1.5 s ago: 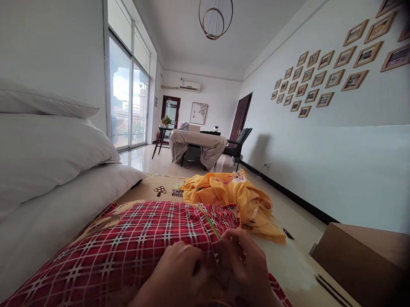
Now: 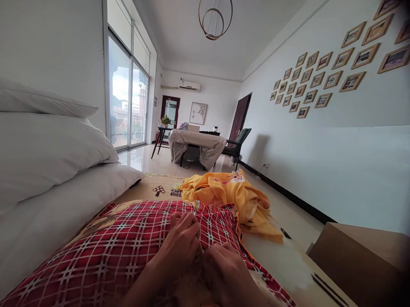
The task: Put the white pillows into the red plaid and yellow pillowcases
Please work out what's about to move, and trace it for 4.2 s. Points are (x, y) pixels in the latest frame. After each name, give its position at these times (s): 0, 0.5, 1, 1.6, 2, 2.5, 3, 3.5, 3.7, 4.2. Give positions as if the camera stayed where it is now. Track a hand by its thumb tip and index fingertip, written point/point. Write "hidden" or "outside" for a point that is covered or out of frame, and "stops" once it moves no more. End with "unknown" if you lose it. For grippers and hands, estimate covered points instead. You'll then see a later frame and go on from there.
left hand: (191, 233)/(197, 242) (194, 238)/(200, 247) (206, 247)/(214, 248) (209, 253)/(209, 262) (210, 264)/(213, 273) (204, 246)/(216, 250) (200, 238)/(207, 246) (194, 228)/(202, 236) stops
right hand: (208, 255)/(211, 274) (211, 263)/(210, 277) (215, 250)/(215, 264) (218, 245)/(216, 250) (219, 239)/(217, 244) (218, 249)/(216, 258) (214, 248)/(215, 263) (209, 271)/(193, 238) (210, 270)/(194, 245) (210, 268)/(208, 280)

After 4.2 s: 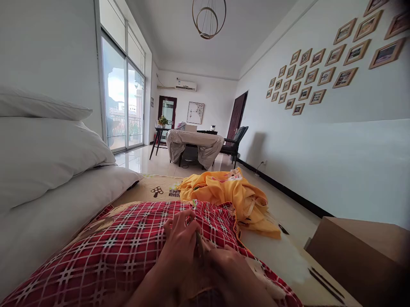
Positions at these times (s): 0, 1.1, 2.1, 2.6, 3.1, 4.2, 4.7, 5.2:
pillow in red plaid pillowcase: (156, 253) (157, 259) (167, 264) (175, 261) hidden (181, 290) (166, 284) (175, 275)
left hand: (191, 229)/(199, 237) (181, 232)/(187, 225) (116, 223)/(120, 216) unknown
right hand: (207, 267)/(204, 279) (205, 287)/(204, 287) (241, 263)/(240, 270) (270, 237)/(261, 238) unknown

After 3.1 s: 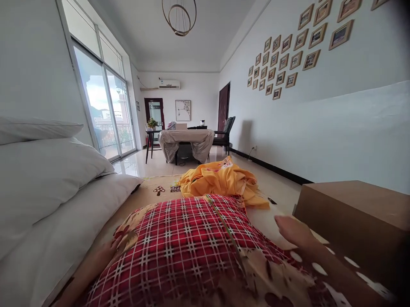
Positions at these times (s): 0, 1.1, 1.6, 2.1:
pillow in red plaid pillowcase: hidden (192, 259) (179, 255) (186, 250)

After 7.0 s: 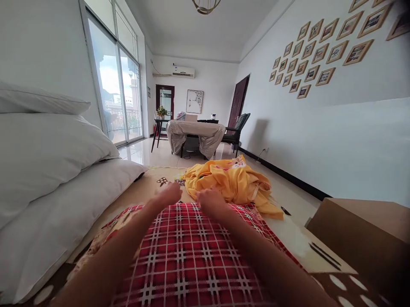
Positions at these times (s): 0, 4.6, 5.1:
right hand: (200, 202)/(199, 203) (297, 268)/(288, 263) (220, 184)/(217, 182)

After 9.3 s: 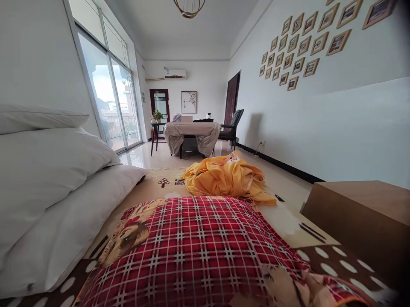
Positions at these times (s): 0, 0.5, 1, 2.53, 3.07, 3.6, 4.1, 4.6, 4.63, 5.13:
pillow in red plaid pillowcase: hidden hidden (188, 247) (188, 249) (190, 241) (189, 236) (190, 241) (191, 247) (191, 249) (192, 273)

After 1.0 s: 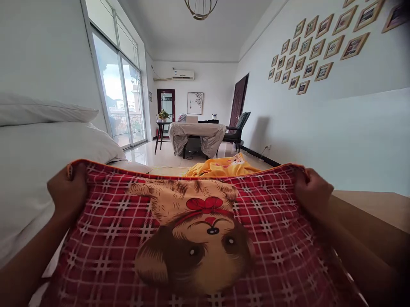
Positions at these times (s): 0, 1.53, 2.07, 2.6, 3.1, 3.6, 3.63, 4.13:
pillow in red plaid pillowcase: (189, 243) (188, 247) (190, 239) (189, 233) (190, 239) (191, 245) (191, 247) (191, 269)
right hand: (296, 171)/(296, 176) (188, 208)/(191, 211) (197, 205)/(199, 214) (220, 203)/(229, 213) unknown

